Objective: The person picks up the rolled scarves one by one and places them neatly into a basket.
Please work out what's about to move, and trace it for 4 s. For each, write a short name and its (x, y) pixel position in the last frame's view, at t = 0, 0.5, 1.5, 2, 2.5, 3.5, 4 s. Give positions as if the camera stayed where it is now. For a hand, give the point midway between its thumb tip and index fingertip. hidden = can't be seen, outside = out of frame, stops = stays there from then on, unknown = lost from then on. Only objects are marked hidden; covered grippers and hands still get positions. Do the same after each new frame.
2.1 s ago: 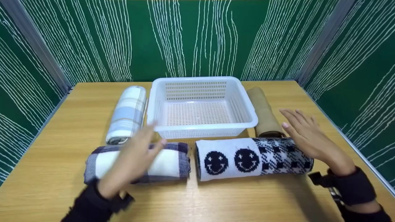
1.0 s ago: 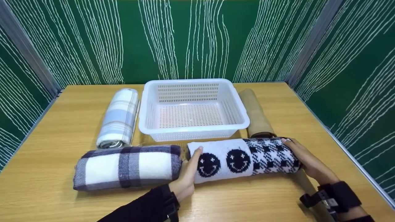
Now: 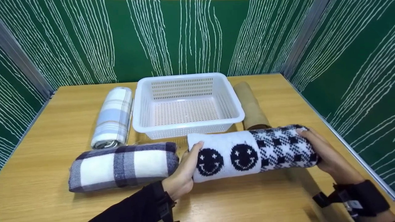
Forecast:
black and white smiley houndstooth rolled scarf: (254, 152) (229, 113) (183, 74) (186, 82) (184, 85) (184, 96) (183, 99)
left hand: (201, 144) (180, 101) (141, 68) (147, 76) (152, 81) (154, 84) (157, 82)
right hand: (304, 128) (290, 89) (234, 51) (233, 62) (231, 66) (227, 77) (226, 78)

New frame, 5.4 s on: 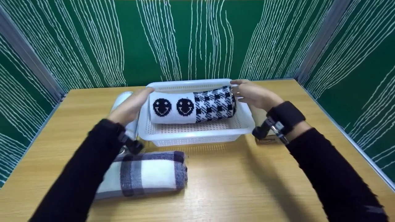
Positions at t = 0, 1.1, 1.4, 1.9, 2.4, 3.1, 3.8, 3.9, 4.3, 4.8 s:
purple and white plaid rolled scarf: (132, 175) (132, 174) (133, 175) (134, 175) (135, 174) (161, 139) (195, 109) (198, 105) (196, 106) (197, 111)
left hand: (164, 91) (98, 160) (100, 161) (100, 163) (95, 161) (115, 125) (156, 97) (158, 94) (160, 96) (167, 104)
right hand: (240, 88) (199, 155) (189, 155) (186, 157) (190, 152) (218, 117) (247, 91) (247, 88) (244, 89) (243, 95)

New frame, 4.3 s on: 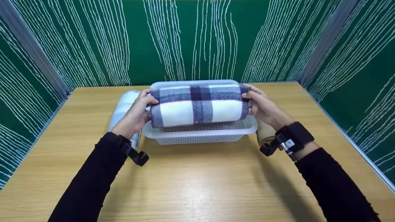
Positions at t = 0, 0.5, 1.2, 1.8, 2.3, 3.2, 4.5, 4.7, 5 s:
purple and white plaid rolled scarf: (200, 105) (200, 111) (198, 116) (198, 119) stops
light blue and white plaid rolled scarf: (122, 116) (122, 116) (122, 116) (122, 116) (122, 116) (122, 116) (129, 126) (127, 131) (123, 138)
left hand: (164, 95) (171, 104) (172, 110) (175, 116) (173, 115) (131, 103) (132, 125) (132, 130) (130, 135)
right hand: (247, 90) (246, 96) (240, 103) (236, 109) (235, 111) (258, 92) (254, 106) stops

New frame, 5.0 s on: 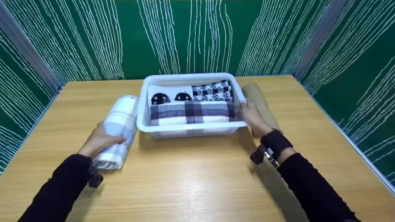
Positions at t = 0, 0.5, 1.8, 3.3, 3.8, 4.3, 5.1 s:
light blue and white plaid rolled scarf: (117, 131) (112, 143) (111, 165) (170, 166) (183, 165) (194, 166) (194, 166)
left hand: (125, 129) (121, 142) (114, 166) (171, 164) (185, 164) (195, 163) (171, 164)
right hand: (248, 99) (249, 99) (250, 100) (249, 100) (249, 100) (249, 100) (258, 120)

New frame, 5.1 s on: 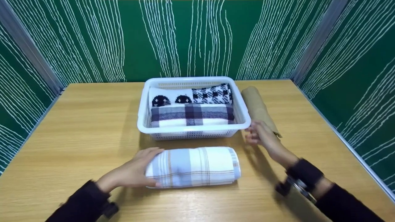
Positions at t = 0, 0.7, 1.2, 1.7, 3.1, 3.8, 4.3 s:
light blue and white plaid rolled scarf: (193, 167) (192, 167) (194, 167) (195, 165) (198, 94) (196, 81) (195, 87)
left hand: (170, 165) (166, 160) (170, 165) (168, 163) (164, 87) (166, 75) (167, 83)
right hand: (257, 123) (236, 158) (232, 156) (234, 155) (243, 85) (238, 77) (236, 81)

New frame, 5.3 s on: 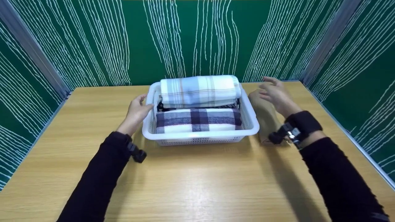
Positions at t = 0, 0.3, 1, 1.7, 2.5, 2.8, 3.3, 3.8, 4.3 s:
tan rolled scarf: (266, 117) (266, 117) (264, 118) (266, 123) (277, 139) (281, 143) (281, 146) (285, 152) (281, 157)
left hand: (156, 98) (159, 109) stops
right hand: (269, 82) (281, 98) (272, 115) (272, 122) (283, 135) (285, 139) (293, 145) (296, 150) (294, 154)

